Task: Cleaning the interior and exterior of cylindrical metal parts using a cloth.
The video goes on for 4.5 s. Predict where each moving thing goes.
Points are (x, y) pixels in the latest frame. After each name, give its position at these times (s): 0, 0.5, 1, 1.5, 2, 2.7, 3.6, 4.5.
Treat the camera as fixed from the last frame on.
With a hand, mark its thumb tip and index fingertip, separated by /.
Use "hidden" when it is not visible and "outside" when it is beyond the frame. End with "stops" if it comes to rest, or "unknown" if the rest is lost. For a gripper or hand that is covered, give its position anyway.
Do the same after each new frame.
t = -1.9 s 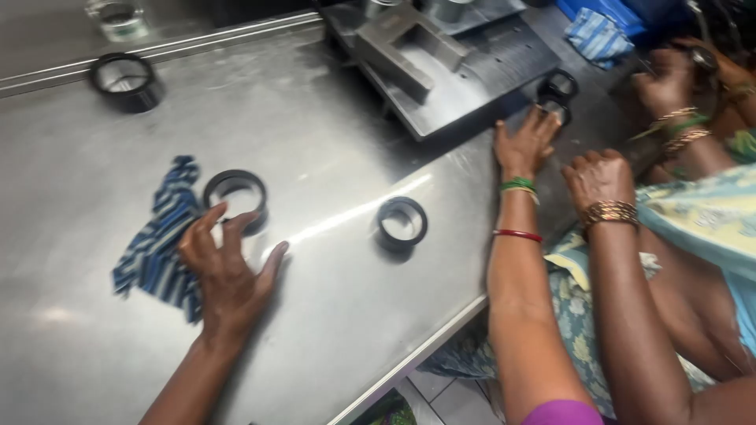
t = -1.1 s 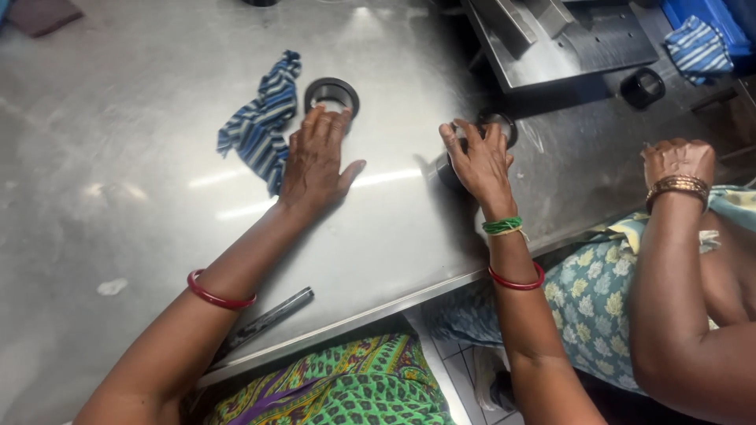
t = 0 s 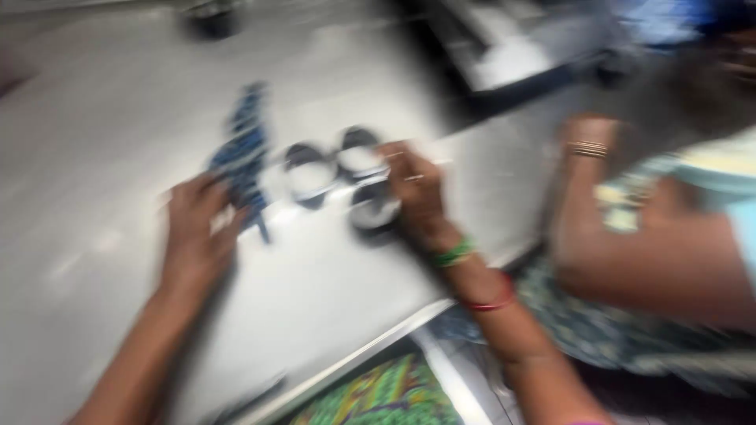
blue striped cloth: (240, 159) (262, 220) (341, 222) (345, 179) (282, 237) (477, 185) (132, 328) (206, 350)
black metal cylinder: (307, 174) (307, 174) (307, 174) (307, 174) (307, 174) (285, 151) (234, 291) (232, 310)
left hand: (245, 213)/(232, 188) (252, 239)/(251, 227) (330, 218)/(281, 151) (309, 235)/(299, 211) (273, 182)/(291, 192) (290, 176)/(274, 175) (213, 263)/(239, 257) (191, 288)/(235, 279)
right hand: (392, 154)/(381, 152) (357, 229)/(360, 181) (418, 150)/(383, 134) (404, 132)/(391, 136) (399, 145)/(356, 112) (438, 209)/(434, 194) (192, 333)/(191, 285) (236, 339)/(243, 323)

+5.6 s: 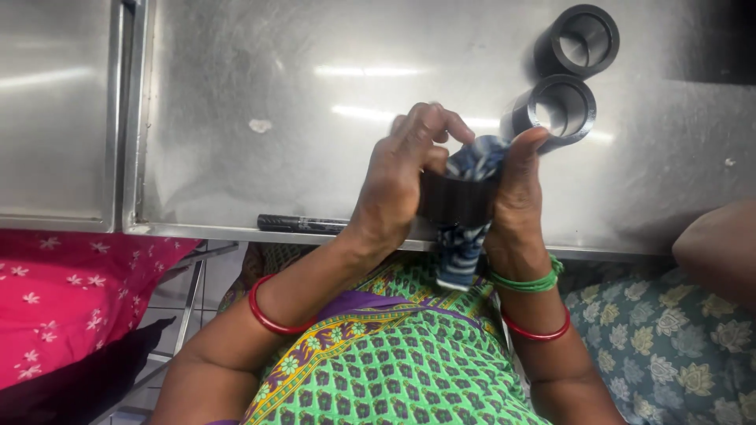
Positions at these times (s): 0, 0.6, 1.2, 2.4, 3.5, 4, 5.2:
blue striped cloth: (472, 171) (509, 186) (507, 160) (450, 149) (472, 233) (531, 189) (479, 133)
black metal cylinder: (456, 197) (420, 174) (438, 177) outside stops
black metal cylinder: (553, 113) (553, 113) (553, 113) (450, 178) (466, 173) (474, 160) (250, 1)
black metal cylinder: (578, 44) (578, 44) (578, 44) (578, 44) (578, 44) (578, 44) (431, 101)
left hand: (427, 108)/(459, 140) (379, 97)/(463, 105) (441, 126)/(467, 143) (483, 142)/(490, 140) (430, 94)/(464, 130) (427, 86)/(500, 116) (386, 119)/(405, 56)
right hand: (526, 143)/(464, 167) (501, 187)/(519, 158) (477, 162)/(493, 145) (478, 160)/(492, 131) (553, 124)/(469, 160) (524, 191)/(536, 172) (461, 146)/(457, 128)

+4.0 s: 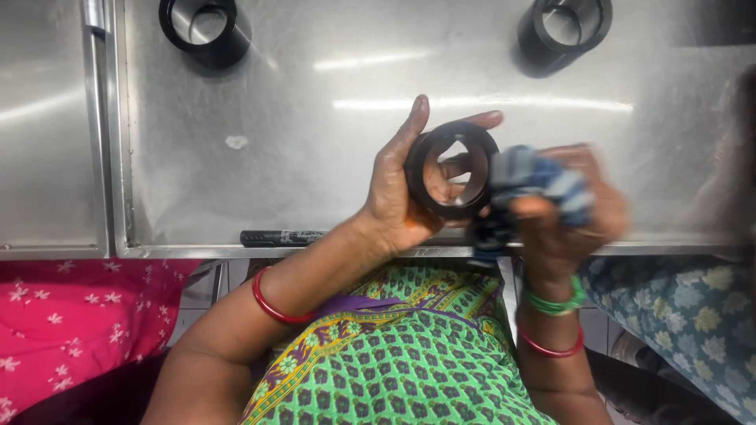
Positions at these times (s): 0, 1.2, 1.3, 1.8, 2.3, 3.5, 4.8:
blue striped cloth: (529, 189) (473, 132) (479, 129) (421, 130) (473, 192) (418, 169) (573, 157)
black metal cylinder: (451, 171) (239, 28) stops
black metal cylinder: (565, 28) (407, 104) (400, 135) (400, 144) (421, 143) (339, 222) (336, 199)
left hand: (407, 92)/(489, 114) (377, 126)/(388, 60) (406, 179)/(413, 128) (446, 119)/(459, 127) (384, 105)/(395, 128) (371, 138)/(389, 130) (329, 86)/(445, 111)
right hand: (519, 193)/(536, 169) (455, 147)/(450, 128) (465, 129)/(459, 113) (400, 177)/(421, 138) (455, 194)/(462, 187) (426, 146)/(419, 175) (641, 114)/(636, 132)

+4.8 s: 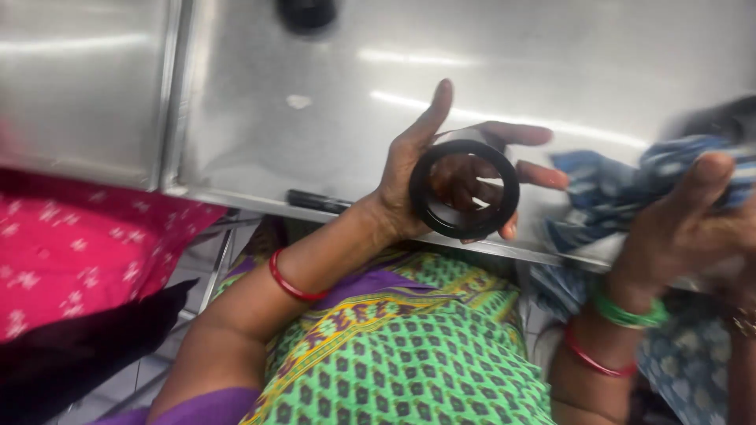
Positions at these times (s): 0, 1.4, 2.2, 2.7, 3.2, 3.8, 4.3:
blue striped cloth: (632, 189) (636, 215) (615, 174) (590, 207) (564, 172) (540, 182) (543, 199)
black metal cylinder: (464, 187) (349, 73) (327, 26) (327, 26) (327, 26) hidden hidden
black metal cylinder: (723, 124) (723, 124) (532, 171) (518, 182) (518, 185) (531, 187) (561, 202)
left hand: (430, 75)/(545, 121) (358, 110)/(338, 67) (510, 211)/(516, 206) (502, 205)/(501, 170) (480, 186)/(478, 163) (533, 158)/(545, 167) (554, 173)/(525, 210)
right hand: (717, 158)/(703, 175) (651, 197)/(651, 169) (608, 163)/(619, 143) (539, 236)/(552, 217) (528, 195)/(539, 174) (511, 215)/(528, 207) (563, 166)/(517, 206)

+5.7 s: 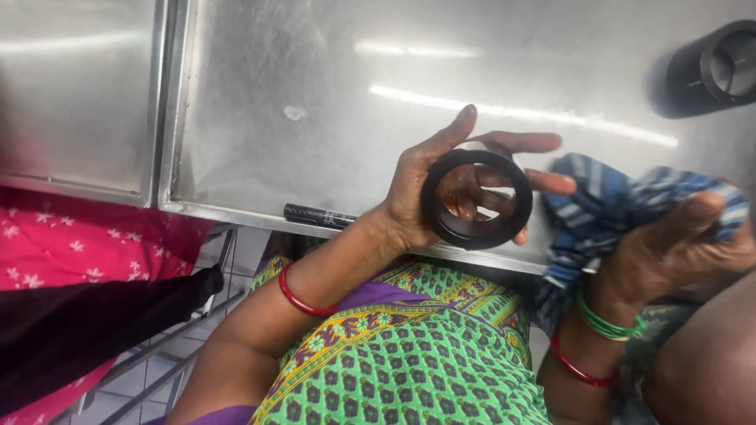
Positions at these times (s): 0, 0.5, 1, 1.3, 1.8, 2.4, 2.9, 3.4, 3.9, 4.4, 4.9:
blue striped cloth: (614, 213) (638, 166) (661, 131) (552, 159) (482, 170) (507, 219) (524, 130) (554, 165) (516, 221) (549, 162) (519, 201)
black metal cylinder: (475, 197) (421, 139) (310, 40) (266, 27) hidden hidden hidden hidden hidden hidden hidden
black metal cylinder: (716, 68) (716, 68) (721, 62) (556, 107) (504, 131) (493, 132) (531, 163) (588, 195) (533, 161) (547, 180) (486, 135)
left hand: (466, 102)/(554, 142) (464, 139)/(470, 113) (361, 69)/(353, 33) (483, 165)/(513, 127) (471, 192)/(493, 86) (477, 193)/(482, 169) (476, 175)/(497, 178) (497, 125)/(520, 145) (474, 90)/(507, 117) (519, 90)/(521, 117) (440, 90)/(478, 103)
right hand: (692, 192)/(679, 201) (658, 150)/(687, 133) (683, 140)/(688, 130) (573, 175)/(564, 139) (492, 211)/(474, 188) (536, 231)/(519, 231) (494, 169)/(512, 139) (614, 130)/(546, 167) (611, 147)/(522, 152) (494, 188)/(535, 150) (496, 183)/(513, 146)

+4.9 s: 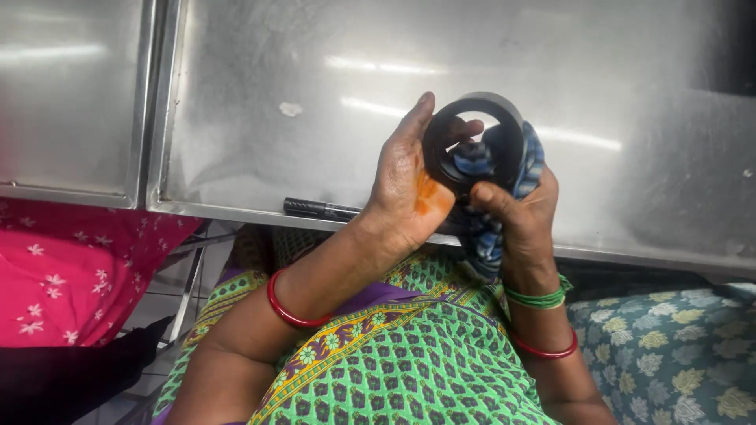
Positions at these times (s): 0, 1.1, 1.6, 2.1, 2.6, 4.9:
blue striped cloth: (496, 207) (480, 225) (481, 228) (469, 186) (434, 147) hidden
black metal cylinder: (475, 143) (454, 142) (453, 140) (421, 156) (397, 190) outside
left hand: (421, 102)/(456, 115) (424, 124)/(452, 133) (406, 125)/(434, 134) (384, 117)/(410, 112) (393, 125)/(439, 124) outside
right hand: (476, 190)/(488, 155) (491, 171)/(471, 166) (491, 170)/(465, 158) (423, 198)/(445, 157) (403, 194)/(414, 159) unknown

